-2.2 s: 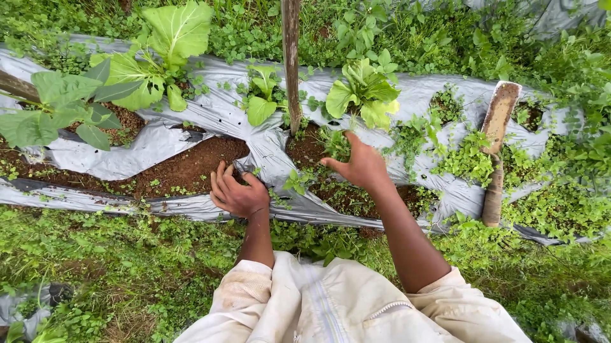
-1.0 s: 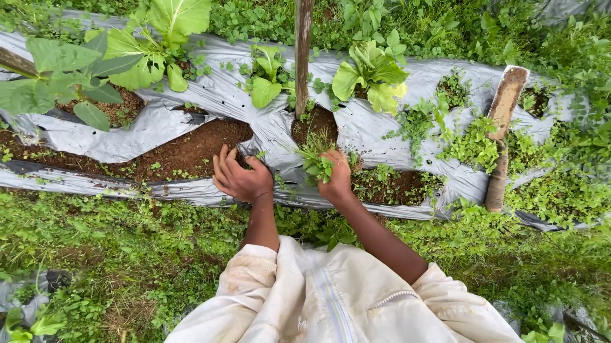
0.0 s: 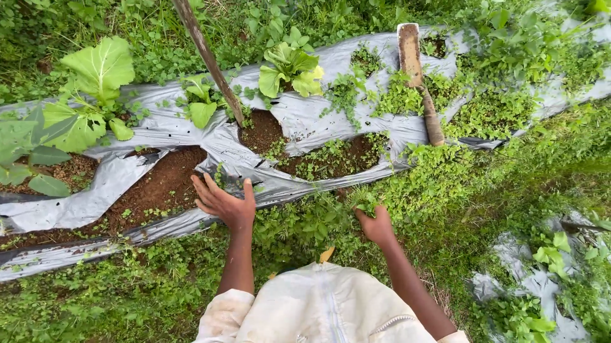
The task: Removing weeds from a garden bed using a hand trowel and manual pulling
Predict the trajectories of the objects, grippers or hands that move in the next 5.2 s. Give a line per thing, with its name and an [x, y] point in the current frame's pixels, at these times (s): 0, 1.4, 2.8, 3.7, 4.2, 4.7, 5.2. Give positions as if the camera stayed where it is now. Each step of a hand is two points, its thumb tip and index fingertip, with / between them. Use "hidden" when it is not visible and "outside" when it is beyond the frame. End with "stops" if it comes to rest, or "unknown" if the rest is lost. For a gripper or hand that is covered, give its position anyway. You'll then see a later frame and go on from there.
flat-bladed hand trowel: [415, 76] [415, 76] [415, 76] [419, 73] [452, 46] stops
leafy weed bunch with roots: [364, 202] [432, 279] hidden hidden hidden hidden hidden
left hand: [241, 179]/[206, 173] [303, 184]/[296, 175] [335, 161]/[327, 153] [367, 131]/[356, 111] [338, 107]/[333, 94] [336, 107]/[332, 98] [355, 95]/[337, 92]
right hand: [370, 214]/[362, 204] [443, 286]/[443, 289] [454, 218]/[451, 214] [426, 123]/[431, 111] [443, 100]/[453, 90] stops

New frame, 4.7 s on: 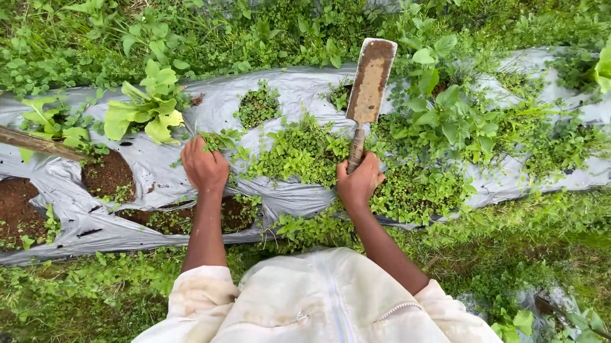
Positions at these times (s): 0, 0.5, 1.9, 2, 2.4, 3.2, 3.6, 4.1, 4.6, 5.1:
dark green clover-like weed clump: [220, 141] [216, 142] [186, 138] [184, 136] [191, 132] [213, 137] [215, 121] [197, 135] [224, 149] hidden
left hand: [212, 156]/[209, 145] [223, 150]/[201, 144] [187, 147]/[178, 146] [187, 145]/[176, 142] [203, 140]/[188, 142] [214, 150]/[209, 164] [219, 137]/[209, 131] [218, 148]/[180, 148] [220, 160]/[220, 169] [310, 171]/[296, 151]

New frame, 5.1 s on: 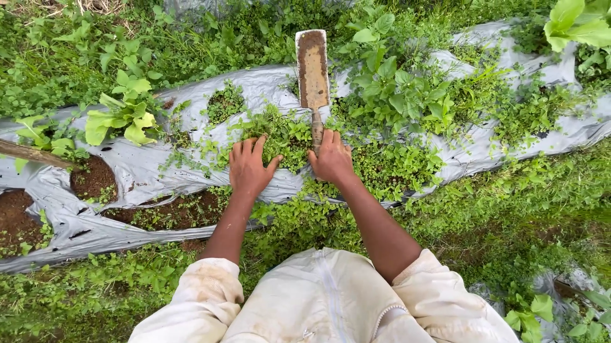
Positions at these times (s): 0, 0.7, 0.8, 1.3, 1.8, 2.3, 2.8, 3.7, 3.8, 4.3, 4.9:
flat-bladed hand trowel: [314, 92] [313, 95] [313, 93] [314, 94] [313, 94] [313, 94] [314, 92] [313, 96] [312, 98] [310, 97] [352, 130]
light green small-leaved weed clump: [270, 133] [255, 132] [243, 133] [264, 131] [276, 131] [274, 131] [282, 133] [282, 133] [282, 133] [280, 126] [276, 120]
left hand: [279, 157]/[263, 139] [243, 147]/[236, 143] [237, 146]/[229, 142] [268, 144]/[248, 134] [267, 150]/[269, 136] [266, 137]/[261, 136] [289, 154]/[272, 125] [293, 149]/[277, 127] [303, 152]/[286, 123] [302, 152]/[299, 130] [281, 136]/[276, 127]
right hand: [310, 153]/[325, 136] [309, 156]/[324, 137] [309, 155]/[323, 138] [309, 155]/[324, 139] [307, 154]/[322, 140] [307, 154]/[323, 139] [309, 154]/[324, 138] [313, 155]/[326, 134] [313, 153]/[328, 132] [319, 144]/[324, 133] [353, 198]/[358, 185]

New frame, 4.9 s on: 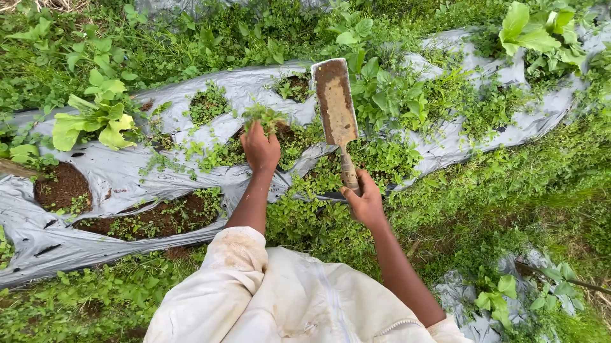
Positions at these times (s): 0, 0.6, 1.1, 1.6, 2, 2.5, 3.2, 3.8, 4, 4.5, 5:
flat-bladed hand trowel: [340, 126] [372, 207] [368, 209] [345, 198] [337, 210] [337, 211] [341, 203] [323, 154] [311, 134] [290, 139] [285, 151]
light green small-leaved weed clump: [264, 118] [266, 125] [236, 131] [189, 233] hidden hidden hidden hidden hidden hidden hidden
left hand: [269, 134]/[263, 125] [285, 155]/[283, 137] [240, 135]/[230, 147] [198, 248]/[196, 255] [223, 322]/[215, 321] [224, 174]/[198, 154] [219, 150]/[216, 154] [224, 159]/[222, 159] [214, 175]/[213, 176] [199, 238]/[161, 239] [221, 219]/[168, 224]
right hand: [344, 192]/[347, 179] [375, 254]/[378, 241] [376, 258]/[377, 244] [361, 245]/[362, 223] [352, 258]/[355, 231] [352, 260]/[355, 235] [353, 252]/[358, 225] [349, 197]/[346, 179] [330, 177]/[329, 164] [313, 177]/[315, 164] [315, 181]/[312, 170]

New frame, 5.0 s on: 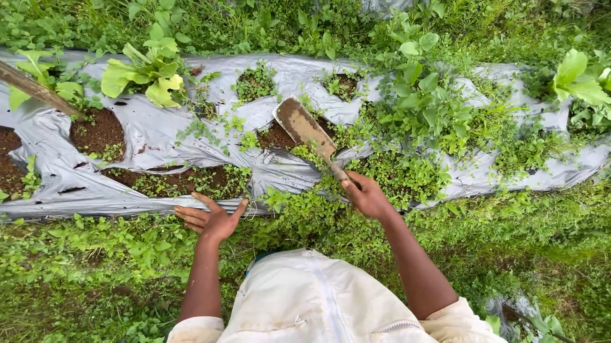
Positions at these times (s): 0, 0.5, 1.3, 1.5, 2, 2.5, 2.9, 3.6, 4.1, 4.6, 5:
flat-bladed hand trowel: [321, 146] [312, 147] [327, 159] [336, 141] [341, 170] [333, 159] [331, 157] [375, 196] [375, 202] [384, 202] [384, 204]
left hand: [248, 199]/[194, 193] [248, 200]/[191, 194] [249, 200]/[192, 191] [248, 200]/[191, 190] [248, 200]/[193, 190] [247, 201]/[194, 191] [246, 202]/[193, 191] [295, 135]/[288, 111] [315, 164]/[304, 146] [263, 97]/[245, 72] [267, 87]/[255, 66]
right hand: [344, 182]/[342, 170] [341, 184]/[337, 171] [353, 192]/[349, 184] [362, 182]/[355, 173] [368, 194]/[362, 187] [359, 188]/[356, 180] [355, 184]/[347, 173] [384, 241]/[384, 222] [387, 238]/[386, 224] [401, 235]/[396, 224] [400, 233]/[392, 230]

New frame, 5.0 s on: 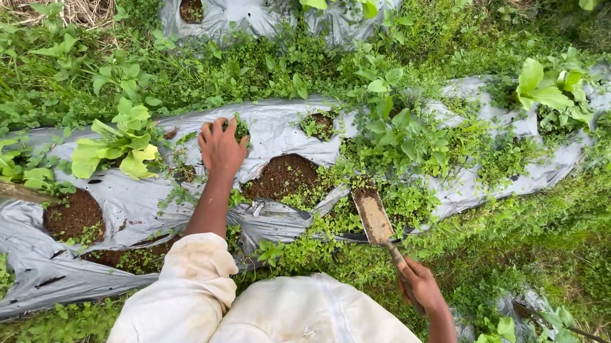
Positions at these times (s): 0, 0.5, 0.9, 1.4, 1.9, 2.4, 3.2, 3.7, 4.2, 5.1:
flat-bladed hand trowel: [381, 235] [347, 160] [350, 149] stops
small dark green weed tuft: [237, 129] [242, 131] [242, 132] [238, 134] [231, 137] [229, 134] [231, 129] [235, 129] [226, 129] [227, 137]
left hand: [247, 138]/[233, 120] [235, 128]/[236, 129] [252, 140]/[243, 131] [226, 134]/[230, 132] [225, 151]/[221, 147] [223, 132]/[214, 129] [221, 122]/[221, 128] [238, 137]/[231, 134] [224, 133]/[216, 127] [222, 148]/[214, 140]
right hand: [401, 265]/[392, 261] [351, 198]/[348, 201] [343, 185]/[347, 192] stops

